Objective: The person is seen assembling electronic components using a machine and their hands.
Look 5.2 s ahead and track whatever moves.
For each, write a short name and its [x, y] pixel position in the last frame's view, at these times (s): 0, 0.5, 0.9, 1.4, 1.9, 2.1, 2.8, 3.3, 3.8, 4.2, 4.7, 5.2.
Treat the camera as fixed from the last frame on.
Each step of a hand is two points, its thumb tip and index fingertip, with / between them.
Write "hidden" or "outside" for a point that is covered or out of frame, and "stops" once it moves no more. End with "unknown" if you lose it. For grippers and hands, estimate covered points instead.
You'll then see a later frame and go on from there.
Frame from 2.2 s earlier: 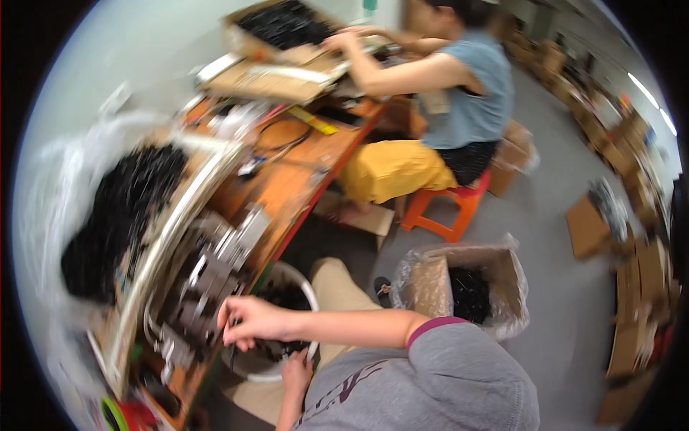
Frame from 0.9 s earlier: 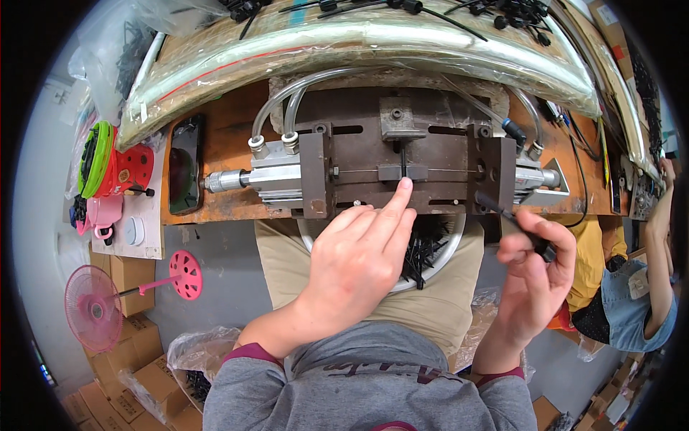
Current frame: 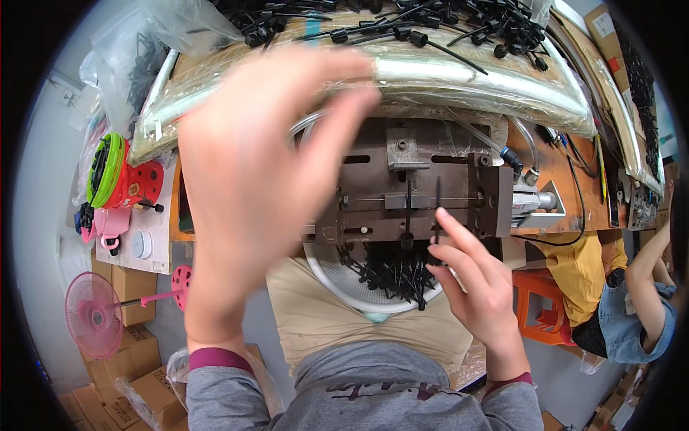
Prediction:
black plastic stem with knob: [437, 215] [405, 195] [404, 217] hidden hidden hidden hidden hidden hidden hidden hidden hidden
black plastic stem with knob: hidden [343, 31] [343, 63] [410, 208] [406, 205] [405, 202] [404, 193] [406, 211] hidden hidden hidden hidden
bunch of black plastic stems: hidden hidden hidden hidden [407, 17] [422, 15] outside [439, 200] [524, 226] [506, 245] [481, 246] [492, 255]
black plastic stem with knob: hidden hidden hidden hidden hidden hidden hidden [415, 266] [405, 208] [404, 199] [404, 221] hidden
black plastic stem with knob: hidden hidden hidden hidden hidden hidden hidden hidden [493, 225] [476, 258] [421, 248] [405, 200]
left hand: [347, 92]/[357, 61] [331, 33]/[336, 14] [352, 119]/[355, 70] [404, 281]/[407, 260] [409, 271]/[411, 253] [409, 270]/[411, 253] [405, 256]/[405, 242] [415, 296]/[412, 235] [399, 272]/[405, 251] [400, 260]/[406, 240] [409, 305]/[417, 278] [407, 260]/[407, 240]
right hand: [436, 266]/[439, 252] [420, 260]/[412, 243] [427, 196]/[440, 175] [429, 8]/outside [432, 32]/[420, 18] [436, 24]/[421, 9] outside [447, 251]/[439, 213] [492, 225]/[505, 218] [481, 255]/[496, 245] [480, 241]/[464, 229] [478, 256]/[480, 245]

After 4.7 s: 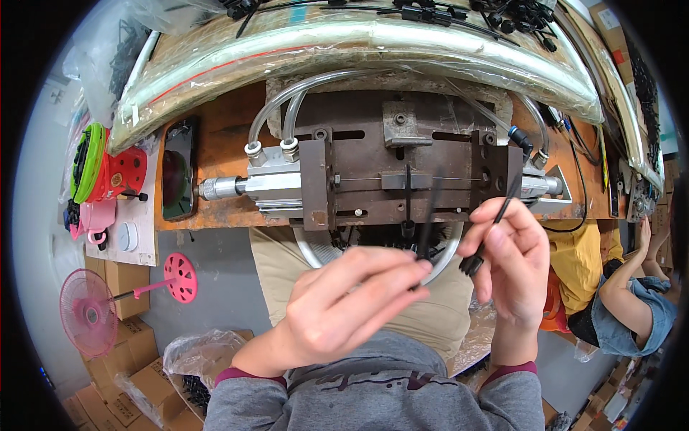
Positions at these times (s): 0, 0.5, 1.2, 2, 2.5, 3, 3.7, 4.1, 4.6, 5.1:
bunch of black plastic stems: [491, 232] [501, 242] [401, 181] [409, 174] [414, 215] hidden hidden hidden hidden hidden
black plastic stem with knob: [426, 232] [407, 179] hidden hidden hidden hidden hidden hidden hidden hidden
bunch of black plastic stems: hidden hidden hidden outside outside [481, 209] [537, 229] [531, 229] [480, 237] [461, 232]
left hand: [412, 294]/[422, 265] [408, 245]/[410, 222] [400, 256]/[404, 230] [408, 242]/[407, 225] [415, 281]/[416, 255] [417, 268]/[441, 242] [403, 255]/[413, 230] [404, 245]/[411, 221] [459, 279]/[471, 266] [439, 274]/[451, 241]
right hand: [490, 227]/[473, 213] [487, 243]/[489, 231] [478, 14]/outside outside outside [458, 217]/[443, 209] [532, 224]/[529, 213] [533, 230]/[526, 212] [482, 240]/[471, 217] [476, 237]/[446, 206]

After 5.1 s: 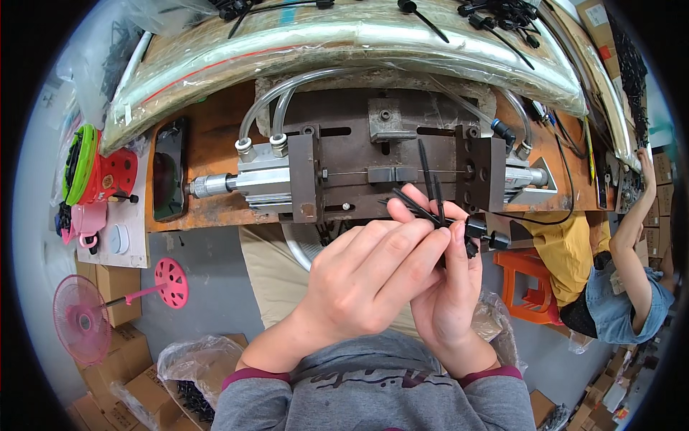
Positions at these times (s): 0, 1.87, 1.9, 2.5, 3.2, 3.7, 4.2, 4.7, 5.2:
bunch of black plastic stems: [447, 221] [466, 239] [466, 240] [520, 222] [472, 251] [480, 252] [481, 255] [486, 245] [498, 208]
black plastic stem with knob: hidden [456, 212] [456, 212] [392, 180] [393, 179] hidden hidden hidden hidden
black plastic stem with knob: hidden hidden hidden hidden hidden [385, 177] [395, 171] [401, 196] hidden
left hand: [427, 264]/[437, 229] [428, 279]/[438, 253] [428, 281]/[438, 253] [394, 251]/[399, 228] [411, 254]/[413, 227] [388, 250]/[393, 224] [391, 241]/[395, 214] [393, 264]/[405, 238] [388, 238]/[394, 216]
right hand: [462, 225]/[431, 196] [448, 242]/[441, 223] [448, 243]/[441, 225] [513, 228]/[508, 205] [463, 245]/[469, 230] [473, 231]/[475, 218] [469, 239]/[481, 219] [469, 235]/[473, 201] [458, 247]/[492, 216]

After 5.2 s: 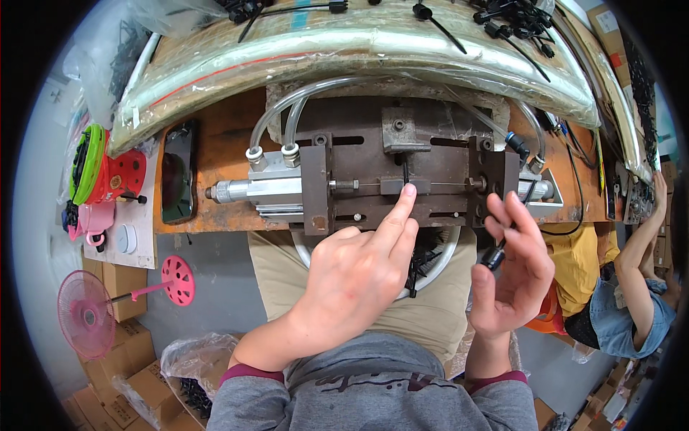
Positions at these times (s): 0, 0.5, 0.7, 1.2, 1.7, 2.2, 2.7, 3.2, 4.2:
bunch of black plastic stems: [508, 232] [418, 200] [404, 185] [426, 208] hidden hidden hidden hidden hidden
black plastic stem with knob: [438, 27] [438, 27] [434, 36] [440, 70] [410, 217] [397, 197] [399, 180] [400, 178] hidden
black plastic stem with knob: hidden hidden hidden hidden hidden [491, 4] outside [564, 11] [401, 183]
left hand: [397, 249]/[404, 227] [428, 9]/outside [416, 13]/[431, 13] [433, 100]/[422, 76] [393, 300]/[408, 274] [391, 273]/[396, 255] [398, 245]/[401, 230] [414, 256]/[417, 217] [375, 280]/[358, 243]
right hand: [467, 261]/[501, 232] [422, 260]/[419, 242] [413, 250]/[410, 235] [480, 171]/[489, 155] [531, 33]/outside [487, 25]/outside [495, 3]/outside [586, 36]/[569, 15] [407, 248]/[406, 227]

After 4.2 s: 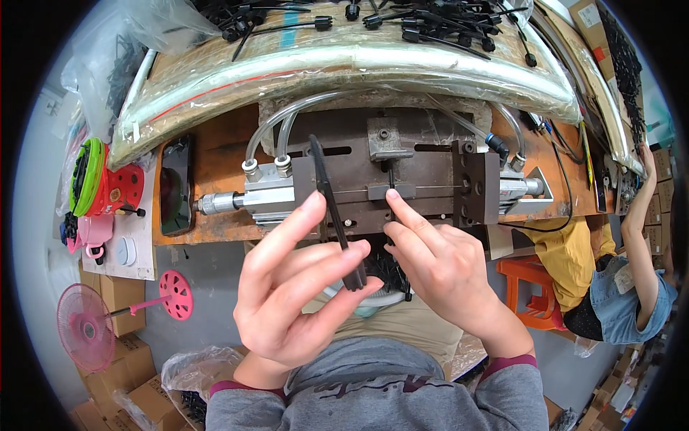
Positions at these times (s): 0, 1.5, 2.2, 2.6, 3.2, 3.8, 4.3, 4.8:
black plastic stem with knob: [336, 215] [386, 183] [391, 213] hidden hidden hidden hidden hidden
bunch of black plastic stems: hidden outside hidden hidden [522, 11] [516, 194] [502, 226] [501, 242]
black plastic stem with knob: hidden hidden hidden hidden hidden [372, 196] [391, 191] [393, 202]
left hand: [368, 280]/[349, 243] [393, 248]/[393, 231] [396, 279]/[395, 257] [410, 299]/[414, 255] [395, 202]/[392, 142] [393, 267]/[400, 234] [393, 251]/[398, 229] [412, 280]/[424, 257]
right hand: [399, 251]/[397, 231] outside outside outside outside [521, 181]/[518, 159] [504, 210]/[511, 203] [490, 224]/[509, 224]

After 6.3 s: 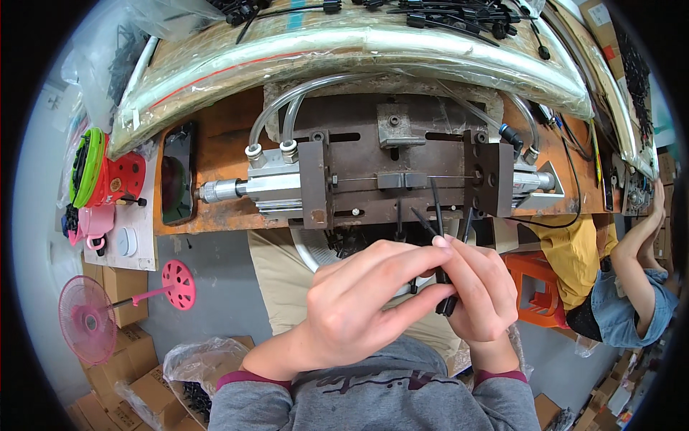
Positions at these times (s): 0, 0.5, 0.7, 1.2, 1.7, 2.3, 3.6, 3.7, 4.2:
bunch of black plastic stems: [446, 259] [496, 242] [503, 243] [501, 244] [436, 248] [503, 248] [403, 179] [403, 179] [402, 193]
black plastic stem with knob: [439, 221] [398, 185] [402, 180] [402, 178] [403, 198] hidden hidden hidden hidden
left hand: [440, 291]/[440, 246] [404, 247]/[406, 224] [403, 248]/[406, 223] [401, 242]/[404, 220] [429, 277]/[434, 251] [398, 249]/[408, 223] [385, 311]/[392, 295] [386, 310]/[393, 295] [387, 306]/[395, 289]
right hand: [446, 272]/[443, 241] [479, 239]/[494, 227] [485, 238]/[498, 227] [485, 238]/[495, 225] [426, 268]/[424, 233] [482, 260]/[489, 213] [402, 241]/[409, 228] [402, 240]/[409, 227] [419, 223]/[434, 196]

